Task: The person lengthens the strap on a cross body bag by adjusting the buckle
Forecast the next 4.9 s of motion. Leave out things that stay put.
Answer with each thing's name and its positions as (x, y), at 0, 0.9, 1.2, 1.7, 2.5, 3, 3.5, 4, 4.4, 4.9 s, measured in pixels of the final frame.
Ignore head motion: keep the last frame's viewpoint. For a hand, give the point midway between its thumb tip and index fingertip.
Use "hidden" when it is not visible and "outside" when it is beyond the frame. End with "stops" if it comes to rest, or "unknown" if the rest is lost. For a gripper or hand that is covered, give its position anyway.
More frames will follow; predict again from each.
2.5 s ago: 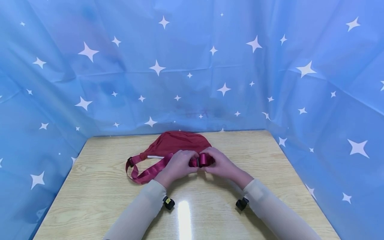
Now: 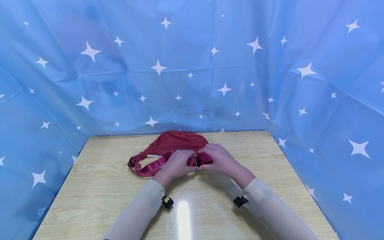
red cross body bag with strap: (178, 145) (178, 146) (178, 145) (179, 146) (179, 146) (182, 146) (182, 145) (182, 145) (185, 145) (186, 145)
right hand: (203, 161) (208, 153) (212, 148) (215, 159) (210, 163) (214, 163) (203, 164) (206, 163) (213, 163) (207, 163)

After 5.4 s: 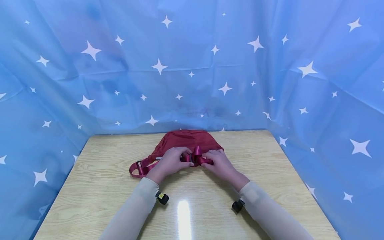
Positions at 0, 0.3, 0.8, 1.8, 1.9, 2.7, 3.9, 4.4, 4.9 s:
right hand: (206, 162) (207, 161) (216, 161) (202, 158) (204, 158) (204, 156) (206, 156) (201, 157) (195, 160)

